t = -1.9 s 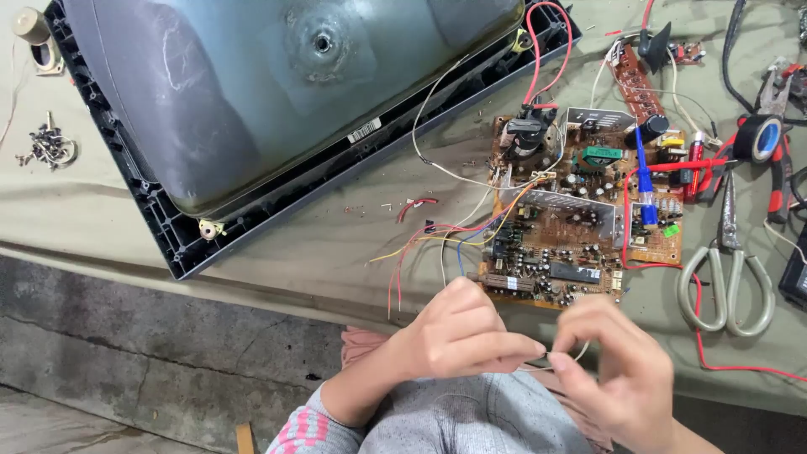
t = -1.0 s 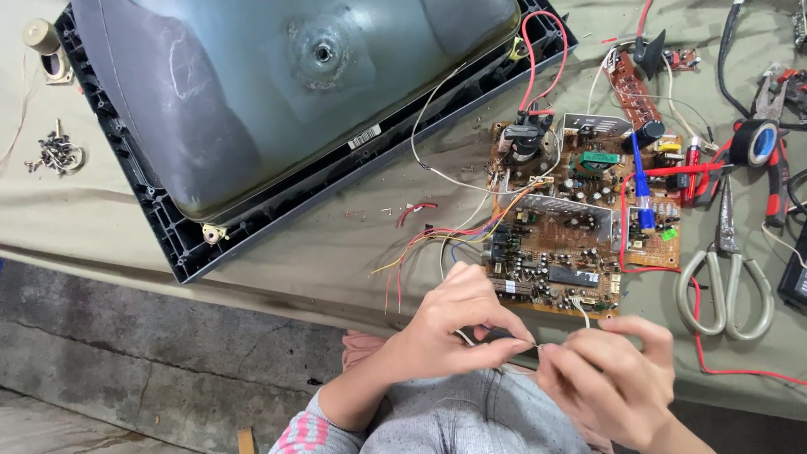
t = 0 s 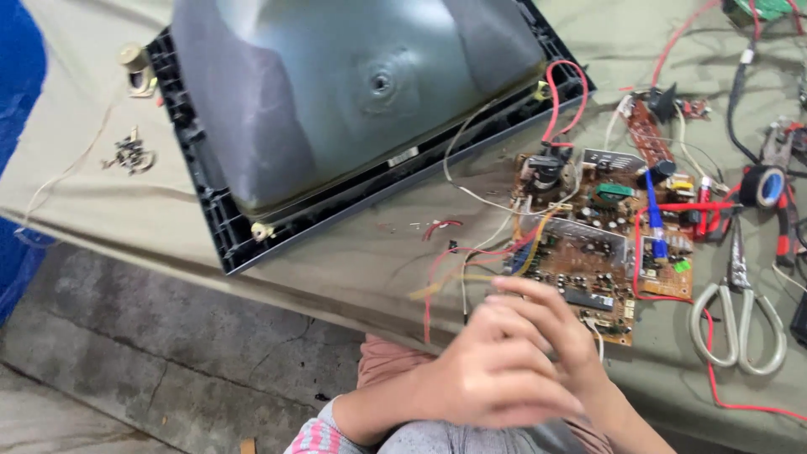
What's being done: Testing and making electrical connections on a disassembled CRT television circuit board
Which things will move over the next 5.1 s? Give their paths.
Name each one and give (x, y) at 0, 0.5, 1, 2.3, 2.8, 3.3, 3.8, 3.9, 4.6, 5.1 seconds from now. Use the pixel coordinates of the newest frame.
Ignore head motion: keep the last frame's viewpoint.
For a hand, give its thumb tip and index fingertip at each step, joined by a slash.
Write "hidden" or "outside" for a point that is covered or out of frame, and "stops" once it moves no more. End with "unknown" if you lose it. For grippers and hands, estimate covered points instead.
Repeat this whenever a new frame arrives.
thin blue wire: (477, 267) (449, 277) (472, 275) stops
thin yellow wire: (485, 277) (485, 277) (501, 276) (512, 292) (508, 292) (480, 280) (488, 292) stops
left hand: (564, 407)/(578, 403) (361, 283)/(369, 266) (441, 321)/(440, 308) (508, 342)/(519, 343) (515, 355)/(518, 355) (529, 357)/(537, 358) (510, 379)/(510, 374) (510, 382)/(512, 379) (509, 394)/(504, 393) (529, 351)/(539, 350)
right hand: (510, 339)/(491, 303) (502, 317)/(493, 305) (481, 309)/(483, 279) (566, 353)/(544, 346) (555, 346)/(555, 344) (570, 360)/(553, 377) (558, 382)/(554, 396) (557, 375)/(541, 390) (555, 394)/(550, 377) (571, 361)/(559, 375)

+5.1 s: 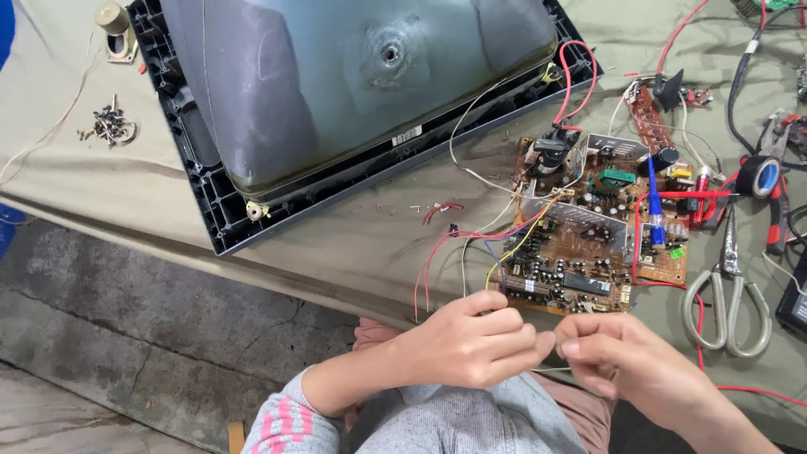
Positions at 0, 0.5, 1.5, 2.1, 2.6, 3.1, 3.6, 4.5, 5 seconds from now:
thin yellow wire: (489, 275) (503, 267) (476, 264) (515, 280) (511, 285) (509, 281) (479, 259) (500, 287) (480, 257)
left hand: (536, 336)/(546, 335) (523, 326)/(518, 330) (518, 326)/(496, 342) (511, 339)/(494, 342) (515, 350)/(502, 355) (511, 351)/(500, 353) (512, 335)/(498, 344) (511, 363)/(501, 362) (518, 326)/(496, 342)
right hand: (571, 346)/(557, 360) (557, 361)/(557, 358) (537, 340)/(533, 358) (539, 336)/(523, 354) (533, 357)/(525, 363) (543, 336)/(540, 340) (541, 339)/(538, 354) (543, 355)/(533, 359) (541, 344)/(538, 344)

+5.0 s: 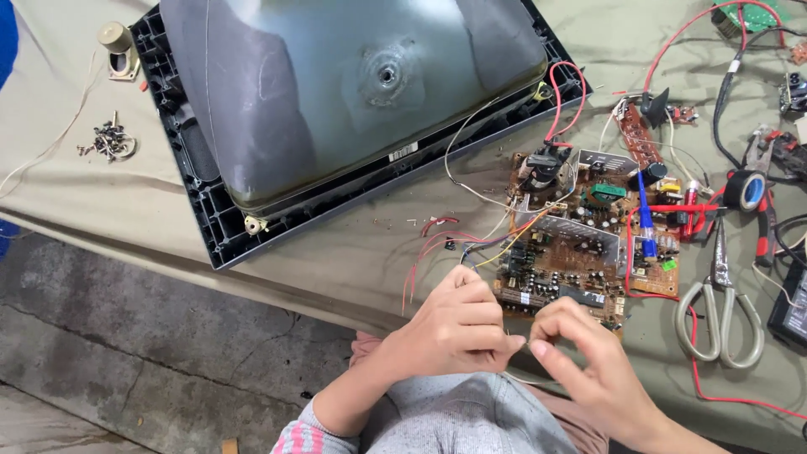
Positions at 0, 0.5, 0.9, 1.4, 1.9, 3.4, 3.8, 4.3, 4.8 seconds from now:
thin yellow wire: (479, 265) (492, 276) (504, 295) (491, 284) (475, 273) (488, 272) (517, 277) (520, 294) (515, 281)
left hand: (516, 332)/(495, 348) (507, 355)/(498, 357) (511, 367)/(499, 368) (514, 371)/(504, 372) (499, 352)/(482, 358) (519, 357)/(507, 363) (519, 332)/(508, 335) (545, 365)/(524, 367) (531, 357)/(515, 356)
right hand: (540, 351)/(537, 351) (580, 342)/(580, 334) (543, 356)/(527, 374) (543, 366)/(541, 350) (517, 372)/(507, 389) (545, 357)/(543, 372) (573, 365)/(602, 343) (547, 376)/(577, 389) (544, 366)/(570, 360)

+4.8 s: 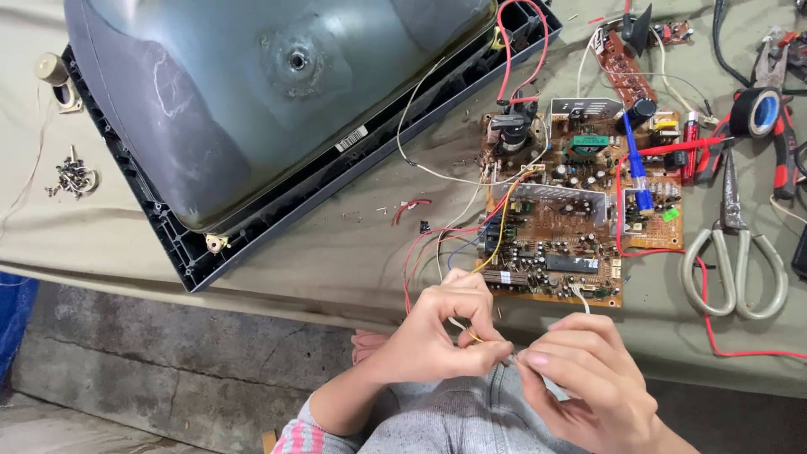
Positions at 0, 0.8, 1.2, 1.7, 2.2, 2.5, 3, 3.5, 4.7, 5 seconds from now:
thin yellow wire: (477, 270) (473, 283) (480, 285) (478, 287) (455, 270) (446, 265) (459, 278) (438, 262) (452, 264) (449, 264)
left hand: (499, 353)/(481, 355) (490, 368)/(473, 366) (485, 366)/(477, 365) (484, 359)/(472, 361) (490, 359)/(473, 360) (502, 357)/(490, 362) (487, 357)/(471, 360) (491, 345)/(491, 353) (486, 356)/(474, 360) (490, 353)/(487, 357)
right hand: (519, 356)/(539, 354) (520, 365)/(543, 331) (519, 359)/(538, 342) (516, 346)/(515, 345) (519, 361)/(522, 351) (540, 357)/(518, 370) (515, 356)/(521, 359) (522, 343)/(521, 346) (525, 355)/(524, 355) (525, 358)/(524, 354)

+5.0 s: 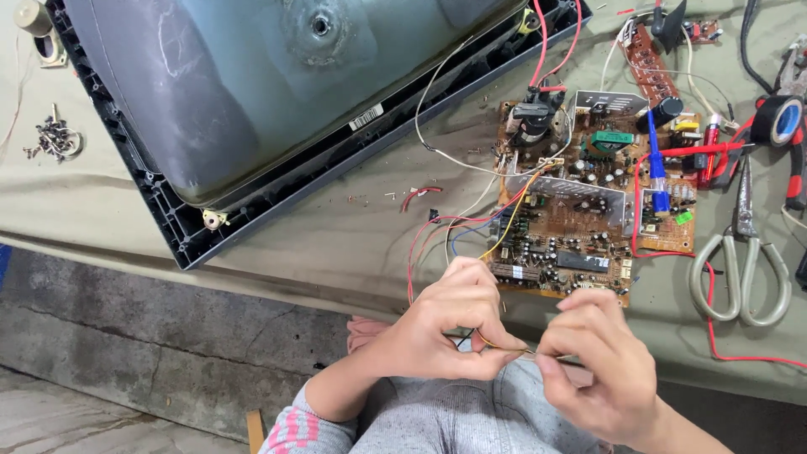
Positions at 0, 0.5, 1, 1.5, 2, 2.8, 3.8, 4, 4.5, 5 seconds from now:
thin yellow wire: (482, 257) (486, 262) (497, 266) (499, 268) (466, 269) (470, 228) stops
left hand: (508, 352)/(506, 357) (493, 365)/(490, 363) (513, 340)/(503, 340) (520, 343)/(507, 344) (397, 273)/(415, 265) (513, 312)/(532, 311) (526, 325)/(526, 319) (524, 323)/(522, 321) (511, 329)/(508, 325) (517, 337)/(516, 336)
right hand: (541, 358)/(542, 354) (552, 337)/(541, 355) (528, 356)/(540, 327) (548, 342)/(551, 331) (590, 307)/(588, 302) (544, 389)/(523, 347) (540, 327)/(549, 320) (550, 329)/(541, 342) (538, 330)/(550, 334) (534, 332)/(540, 335)

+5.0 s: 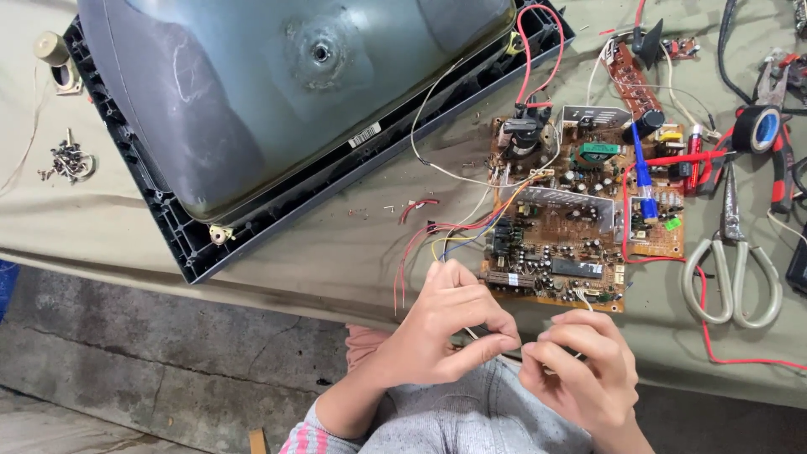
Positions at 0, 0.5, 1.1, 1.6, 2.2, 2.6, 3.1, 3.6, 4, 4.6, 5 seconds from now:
thin blue wire: (446, 248) (447, 249) (446, 247) (450, 251) (447, 249) (480, 281) (499, 278) (506, 277) (520, 276) (524, 256) (524, 256)
thin red and orange wire pair: (427, 227) (427, 227) (427, 227) (427, 227) (427, 227) (427, 227) (427, 227) (432, 250) (439, 269) (468, 267) (463, 269)
left hand: (510, 345)/(508, 343) (497, 337)/(495, 335) (503, 339)/(502, 338) (502, 321)/(508, 321) (510, 346)/(512, 309) (405, 294)/(391, 264) (361, 251)/(370, 243) (404, 296)/(405, 289) (427, 311)/(421, 304) (513, 346)/(511, 334) (524, 359)/(522, 347)
right hand: (528, 341)/(533, 344) (536, 355)/(537, 351) (522, 340)/(527, 339) (565, 345)/(547, 347) (534, 347)/(544, 336) (567, 334)/(577, 325) (599, 326)/(612, 321) (615, 317)/(627, 312) (610, 322)/(622, 319) (611, 358)/(644, 390) (545, 363)/(564, 367)

